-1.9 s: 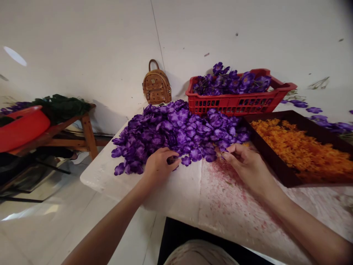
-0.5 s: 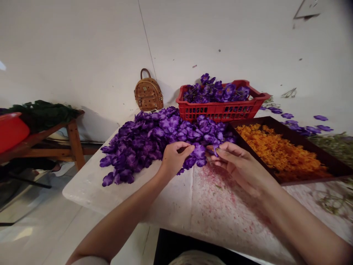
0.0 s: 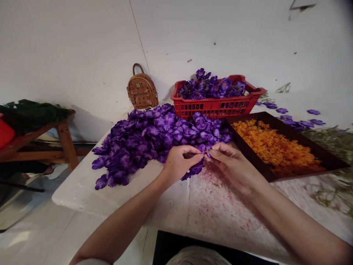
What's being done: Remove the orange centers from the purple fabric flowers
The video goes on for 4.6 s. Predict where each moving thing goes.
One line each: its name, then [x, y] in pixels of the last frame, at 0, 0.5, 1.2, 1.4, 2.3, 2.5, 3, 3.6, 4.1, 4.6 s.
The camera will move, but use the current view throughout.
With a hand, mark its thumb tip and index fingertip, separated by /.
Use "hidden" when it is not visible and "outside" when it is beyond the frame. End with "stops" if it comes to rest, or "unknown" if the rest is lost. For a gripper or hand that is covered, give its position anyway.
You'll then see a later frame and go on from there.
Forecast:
purple fabric flower sprig: [195, 165] [184, 164] [194, 165] [195, 165] [199, 162] [199, 165] [195, 166] [198, 162] stops
left hand: [203, 155]/[202, 157] [196, 147]/[196, 158] [201, 153]/[200, 155] [201, 153]/[200, 156] [202, 154]/[204, 155] [203, 155]/[203, 158] [204, 153]/[200, 157] [196, 150]/[201, 148] [202, 154]/[202, 156] [202, 156]/[204, 158]
right hand: [210, 150]/[214, 157] [210, 149]/[215, 156] [206, 153]/[212, 160] [207, 153]/[213, 159] [206, 154]/[213, 159] [208, 151]/[212, 157] [200, 162]/[204, 156] [214, 148]/[217, 156] [208, 152]/[213, 160] [206, 154]/[214, 162]

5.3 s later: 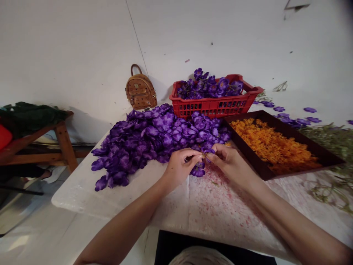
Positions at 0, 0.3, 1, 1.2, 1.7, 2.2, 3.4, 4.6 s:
purple fabric flower sprig: [200, 164] [199, 164] [195, 167] [199, 166] [198, 165] [193, 166] stops
left hand: [202, 155]/[205, 160] [202, 157]/[205, 161] [199, 148]/[193, 147] [200, 151]/[199, 153] [200, 150]/[201, 152] [197, 149]/[198, 152] [197, 150]/[201, 158] [201, 155]/[199, 157]
right hand: [206, 153]/[215, 160] [204, 154]/[215, 161] [197, 159]/[202, 162] [203, 152]/[206, 157] [201, 157]/[205, 157] [198, 167]/[202, 171] [211, 146]/[209, 151] unknown

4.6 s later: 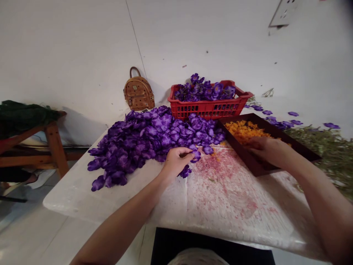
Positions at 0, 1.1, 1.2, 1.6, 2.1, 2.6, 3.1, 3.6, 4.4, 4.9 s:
purple fabric flower sprig: [189, 164] [189, 165] [190, 166] [190, 166] [189, 164] [189, 165] [188, 163] [197, 166] [197, 167] [193, 169]
small orange flower center: hidden hidden hidden hidden hidden [211, 145] [203, 149] [206, 153] stops
left hand: [199, 154]/[197, 156] [198, 155]/[197, 158] [198, 155]/[198, 158] [198, 155]/[199, 158] [196, 154]/[197, 157] [195, 153]/[196, 155] [193, 152]/[194, 154] [205, 157]/[206, 157] [207, 159]/[203, 167] [210, 154]/[201, 161]

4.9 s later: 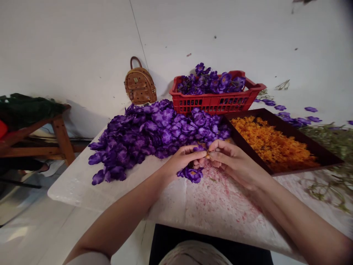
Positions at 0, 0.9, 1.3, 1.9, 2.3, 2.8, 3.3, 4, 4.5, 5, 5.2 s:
purple fabric flower sprig: [193, 169] [193, 167] [193, 166] [193, 163] [194, 163] [195, 164] [195, 166] [199, 161] [194, 165] [183, 170] [155, 164]
left hand: [213, 153]/[202, 160] [210, 151]/[202, 162] [209, 149]/[202, 160] [208, 153]/[202, 159] [205, 149]/[201, 154] [208, 150]/[200, 151] [205, 147]/[203, 154] [204, 152]/[206, 155] [206, 147]/[200, 155] [194, 153]/[195, 158] [162, 158]/[165, 155]

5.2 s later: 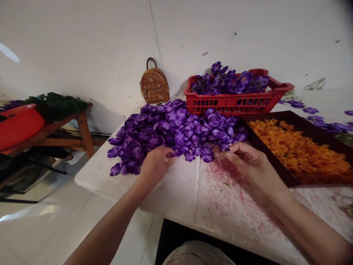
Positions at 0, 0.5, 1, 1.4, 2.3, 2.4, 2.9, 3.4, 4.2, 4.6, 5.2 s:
purple fabric flower sprig: [168, 162] [162, 165] [182, 172] [192, 170] [200, 169] [200, 169] [204, 167] [207, 167] [207, 168] [209, 167] [214, 167]
purple fabric petal piece: [176, 152] [176, 152] [204, 154] [215, 154] [216, 158] [216, 157] [221, 154] [221, 155] [226, 149] [228, 148] hidden
left hand: [174, 157]/[177, 154] [173, 150]/[170, 159] [203, 151]/[192, 163] [214, 148]/[205, 163] [217, 152]/[211, 157] [217, 152]/[211, 158] [215, 152]/[215, 155] [218, 155]/[216, 160] [217, 152]/[216, 156] [216, 151]/[211, 153] [216, 153]/[215, 155]

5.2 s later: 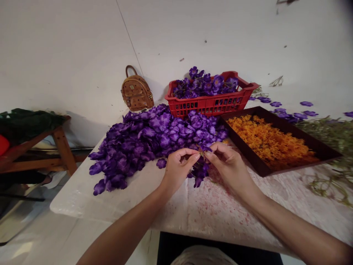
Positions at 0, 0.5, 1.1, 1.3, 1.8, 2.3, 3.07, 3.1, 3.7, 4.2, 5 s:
purple fabric flower sprig: [199, 168] [199, 167] [200, 166] [199, 166] [200, 167] [194, 163] [198, 154] [197, 156] [199, 150] [200, 149] [199, 154]
left hand: [199, 154]/[199, 156] [200, 154]/[199, 156] [199, 155]/[200, 159] [199, 157]/[200, 161] [201, 158]/[203, 162] [192, 147]/[191, 149] [199, 154]/[194, 151] [199, 153]/[194, 151] [198, 152]/[193, 151] [197, 158]/[192, 155] [190, 153]/[193, 157]
right hand: [206, 152]/[212, 160] [205, 152]/[212, 162] [204, 155]/[213, 163] [203, 156]/[215, 163] [202, 157]/[214, 164] [199, 159]/[200, 158] [203, 153]/[205, 150] [202, 155]/[204, 151] [203, 153]/[204, 150] [207, 148]/[208, 150] [206, 149]/[203, 153]

